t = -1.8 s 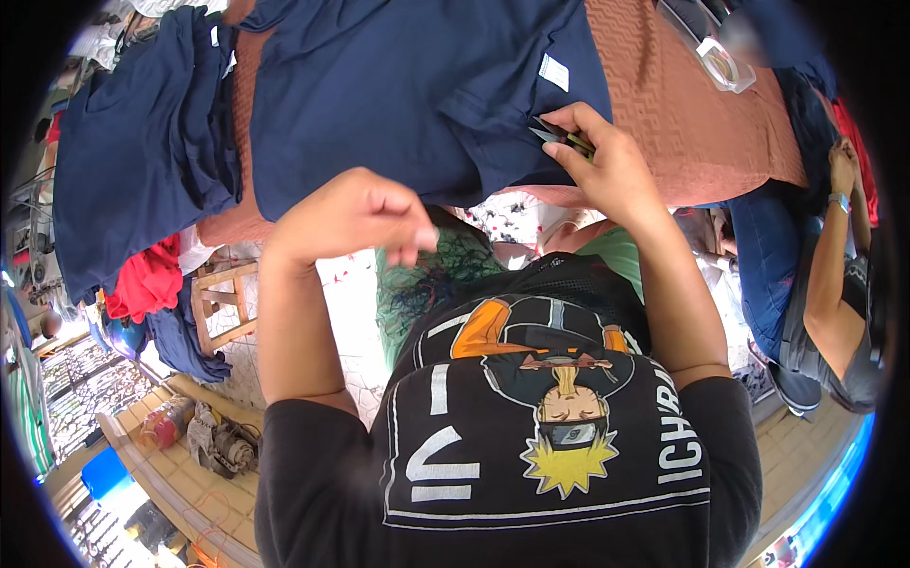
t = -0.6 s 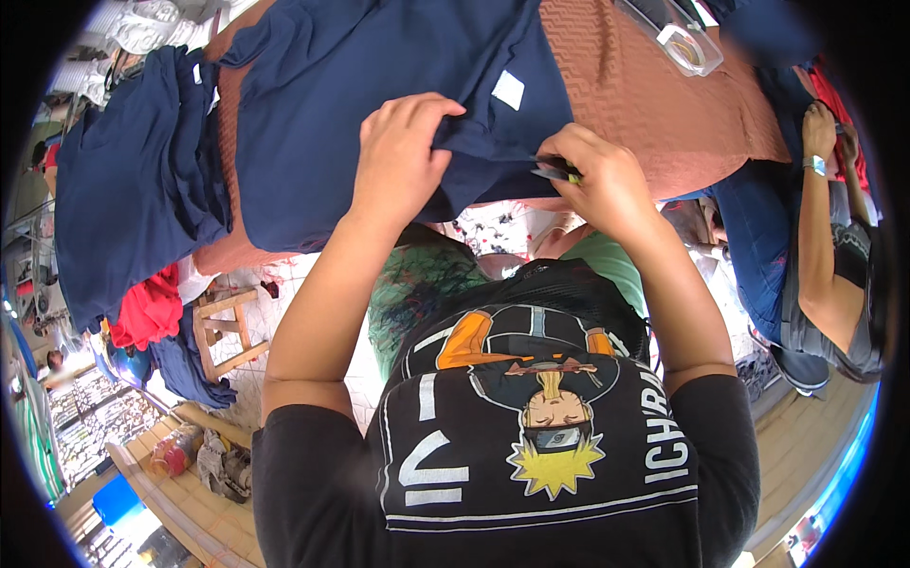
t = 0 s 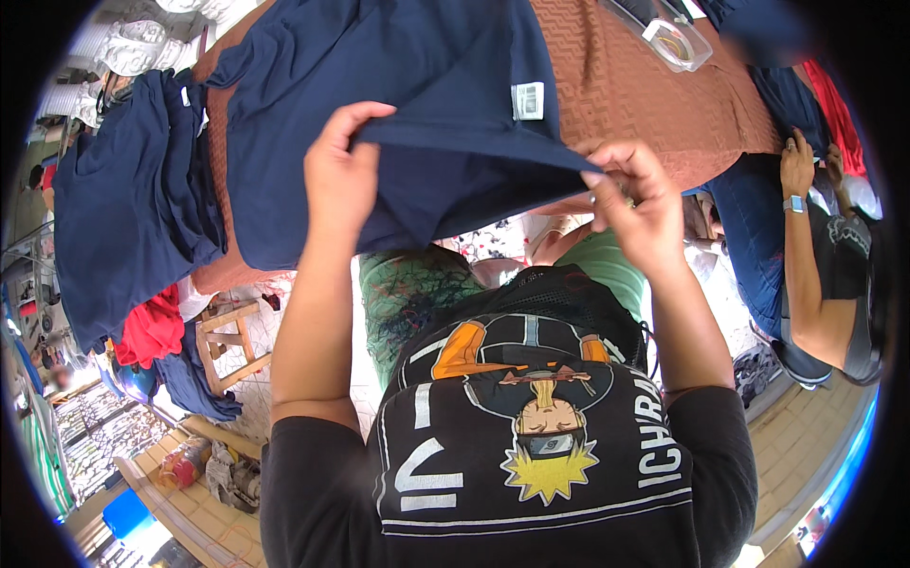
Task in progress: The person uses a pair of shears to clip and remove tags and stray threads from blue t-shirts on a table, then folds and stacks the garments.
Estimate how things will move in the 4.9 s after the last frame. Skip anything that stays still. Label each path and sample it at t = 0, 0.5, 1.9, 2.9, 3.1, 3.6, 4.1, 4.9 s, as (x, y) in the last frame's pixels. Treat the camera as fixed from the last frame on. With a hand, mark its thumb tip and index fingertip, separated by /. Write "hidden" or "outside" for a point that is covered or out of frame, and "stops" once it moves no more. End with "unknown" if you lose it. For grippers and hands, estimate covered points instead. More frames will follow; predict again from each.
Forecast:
navy blue t-shirt: (387, 114) (399, 109) (383, 129) (379, 107) (368, 104) (384, 105) (400, 103) (376, 115)
yellow-green thread shears: (620, 192) (631, 148) (570, 200) (567, 193) (566, 193) (614, 167) (608, 135) (579, 148)
left hand: (368, 147)/(384, 111) (310, 69)/(305, 64) (318, 146)/(323, 133) (478, 87)/(477, 83) (472, 85)/(465, 70) (399, 167)/(399, 98) (368, 101)/(350, 83) (522, 126)/(520, 116)
right hand: (583, 178)/(592, 161) (590, 129)/(593, 129) (562, 198)/(554, 184) (559, 192)/(554, 178) (556, 196)/(552, 179) (583, 159)/(588, 137) (585, 138)/(597, 136) (568, 149)/(561, 131)

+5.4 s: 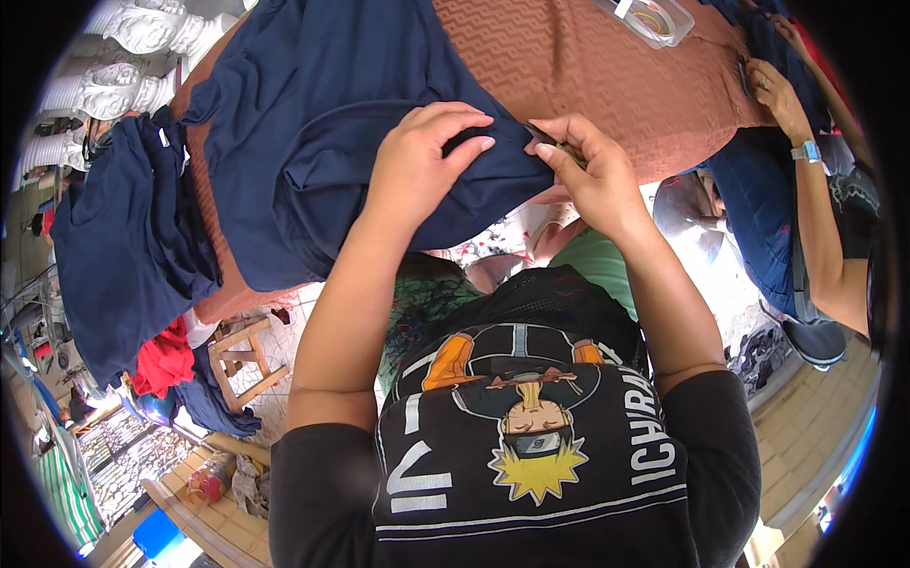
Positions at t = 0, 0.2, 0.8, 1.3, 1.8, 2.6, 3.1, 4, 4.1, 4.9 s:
navy blue t-shirt: (348, 128) (348, 128) (348, 128) (348, 128) (348, 128) (348, 128) (348, 128) (348, 128) (348, 128) (376, 105)
yellow-green thread shears: (555, 145) (553, 144) (557, 139) (552, 132) (521, 145) (535, 131) (529, 144) (567, 73) (538, 46) (723, 29)
left hand: (481, 140)/(482, 120) (484, 140)/(483, 118) (417, 260)/(408, 249) (451, 154)/(449, 131) (494, 155)/(483, 119) (490, 141)/(483, 121) (472, 122)/(466, 121) (252, 284)/(337, 200) (192, 267)/(231, 175) (296, 23)/outside
right hand: (538, 150)/(534, 129) (535, 150)/(532, 129) (539, 145)/(538, 123) (537, 139)/(532, 105) (527, 158)/(517, 131) (521, 140)/(518, 106) (520, 152)/(511, 128) (553, 83)/(541, 50) (514, 59)/(504, 20) (701, 24)/(701, 15)

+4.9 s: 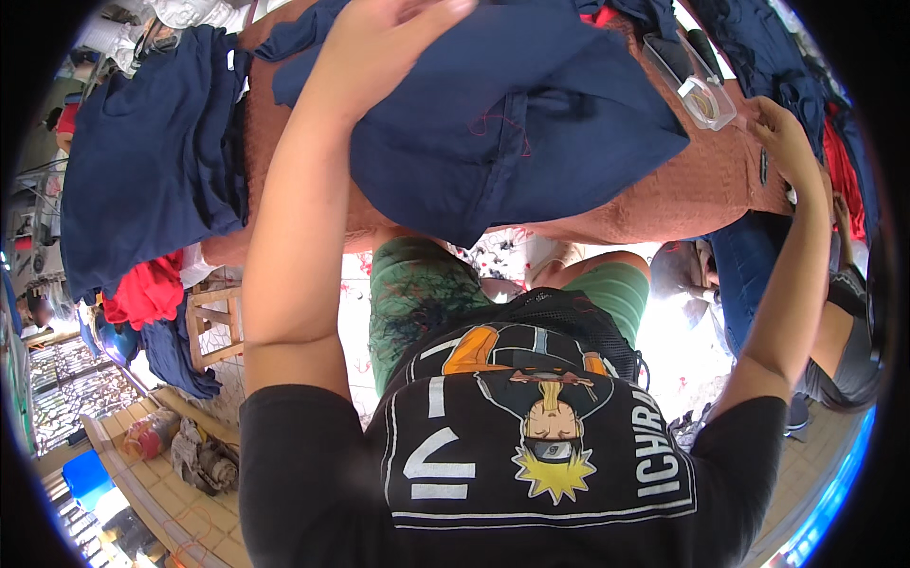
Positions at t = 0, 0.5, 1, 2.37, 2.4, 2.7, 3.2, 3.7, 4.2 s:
navy blue t-shirt: (483, 102) (481, 101) (486, 112) (486, 124) (486, 124) (486, 124) (486, 124) (486, 124) (480, 133)
yellow-green thread shears: (758, 125) (539, 128) (573, 188) (545, 197) (545, 197) (540, 194) (524, 180) (599, 150) (610, 131)
left hand: (464, 4)/outside (454, 133)/(454, 102) (505, 182)/(494, 156) (500, 213)/(503, 204) (500, 213)/(504, 204) (503, 213)/(507, 204) (496, 231)/(500, 220) (505, 246)/(524, 185) (392, 164)/(397, 127)
right hand: (742, 117)/(744, 109) (516, 134)/(531, 132) (546, 198)/(558, 187) (543, 206)/(543, 189) (542, 206)/(542, 190) (537, 205)/(537, 188) (527, 189)/(524, 172) (577, 159)/(586, 127) (577, 129)/(580, 129)

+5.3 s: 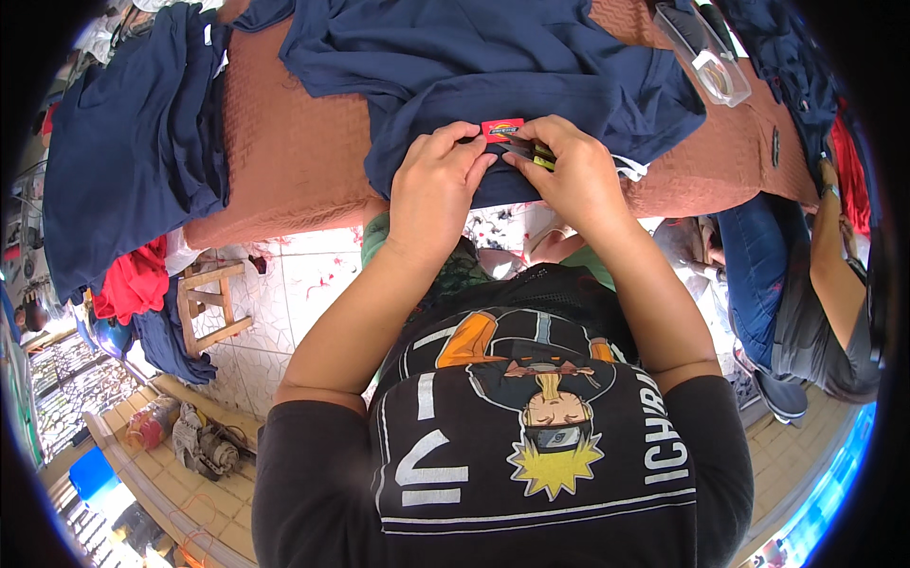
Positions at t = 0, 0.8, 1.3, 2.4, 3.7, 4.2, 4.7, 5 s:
navy blue t-shirt: (483, 78) (481, 78) (481, 78) (487, 78) outside hidden (450, 43) (448, 52)
yellow-green thread shears: (530, 149) (531, 136) (518, 136) (703, 71) outside (651, 38) (625, 136) (623, 162)
left hand: (488, 160)/(478, 140) (470, 144)/(469, 142) (467, 141)/(468, 140) (411, 127)/(390, 115) (339, 143)/(347, 128) unknown
right hand: (515, 158)/(525, 137) (517, 148)/(517, 117) (513, 145)/(509, 125) (694, 83)/(702, 61) outside unknown

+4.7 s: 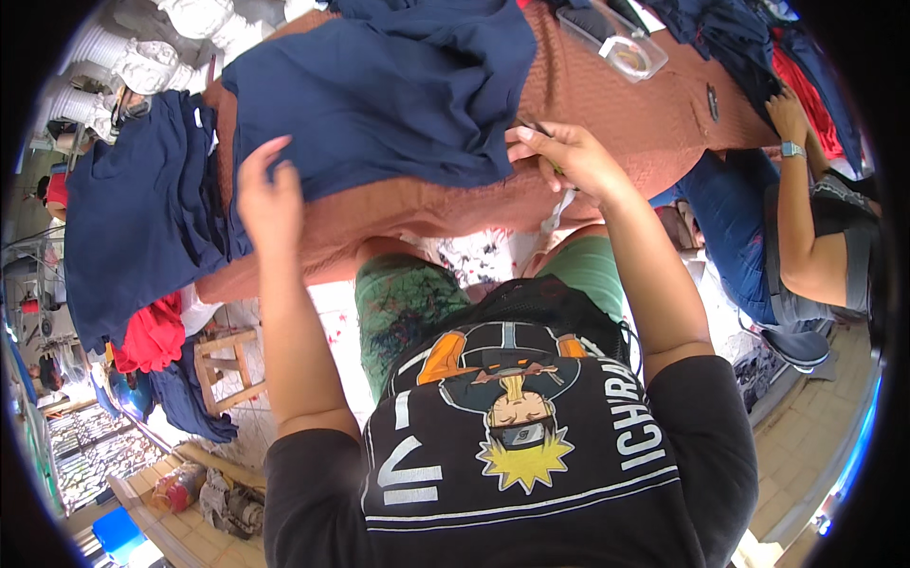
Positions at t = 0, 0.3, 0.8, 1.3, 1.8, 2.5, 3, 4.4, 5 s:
navy blue t-shirt: (377, 102) (377, 110) (376, 115) (377, 114) (370, 121) (369, 120) (371, 119) (370, 126) (372, 132)
yellow-green thread shears: (542, 138) (549, 161) (547, 147) (544, 149) (547, 152) (530, 161) (526, 154) (528, 163) (576, 134)
left hand: (280, 164)/(281, 141) (465, 195)/(495, 163) (510, 174)/(505, 136) (507, 151)/(497, 148) (501, 147)/(492, 149) (501, 151)/(494, 151) (500, 146)/(494, 144) (502, 160)/(497, 163) (365, 242)/(370, 268)
right hand: (519, 130)/(508, 141) (530, 176)/(514, 158) (523, 153)/(519, 152) (525, 155)/(519, 145) (535, 160)/(535, 144) (524, 168)/(521, 155) (502, 163)/(510, 151) (517, 172)/(517, 163) (561, 141)/(556, 128)

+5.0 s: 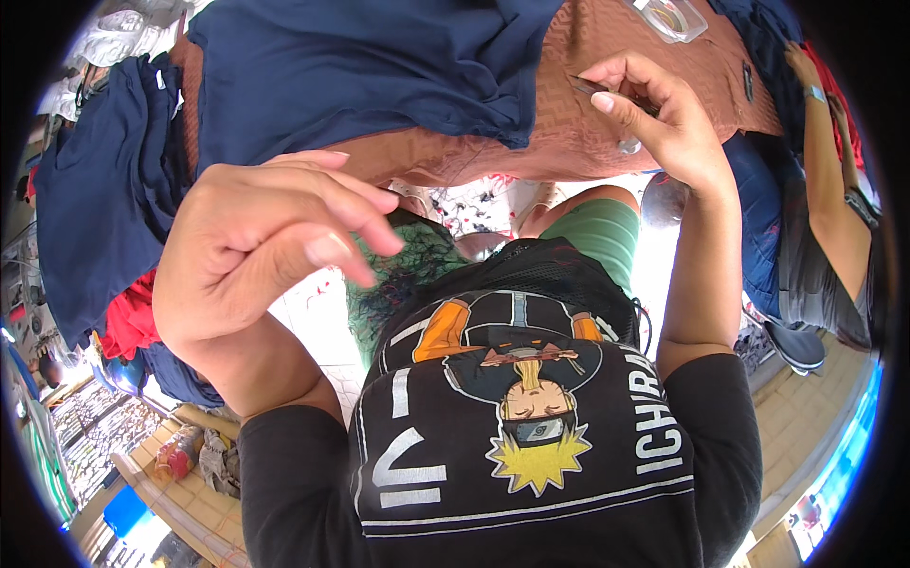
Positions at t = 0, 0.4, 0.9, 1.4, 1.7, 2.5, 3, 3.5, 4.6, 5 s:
navy blue t-shirt: (363, 64) (363, 64) (363, 64) (363, 64) (363, 64) (363, 64) (363, 64) (355, 74) (352, 72) (350, 45)
yellow-green thread shears: (611, 94) (554, 123) (548, 130) (561, 141) (533, 132) (492, 161) (508, 156) (514, 121) (621, 77) (595, 104)
left hand: (336, 245)/(349, 260) (502, 145)/(488, 111) (472, 185)/(468, 178) (443, 190)/(421, 181) (457, 179)/(452, 161) (454, 186)/(453, 176) (449, 192)/(452, 179) (436, 121)/(449, 120) (471, 153)/(487, 121) (487, 97)/(501, 56)
right hand: (594, 99)/(587, 83) (537, 140)/(528, 107) (533, 143)/(524, 116) (535, 158)/(528, 121) (510, 147)/(514, 112) (498, 173)/(488, 150) (503, 175)/(496, 155) (501, 136)/(496, 113) (596, 86)/(594, 53) (538, 113)/(543, 83)

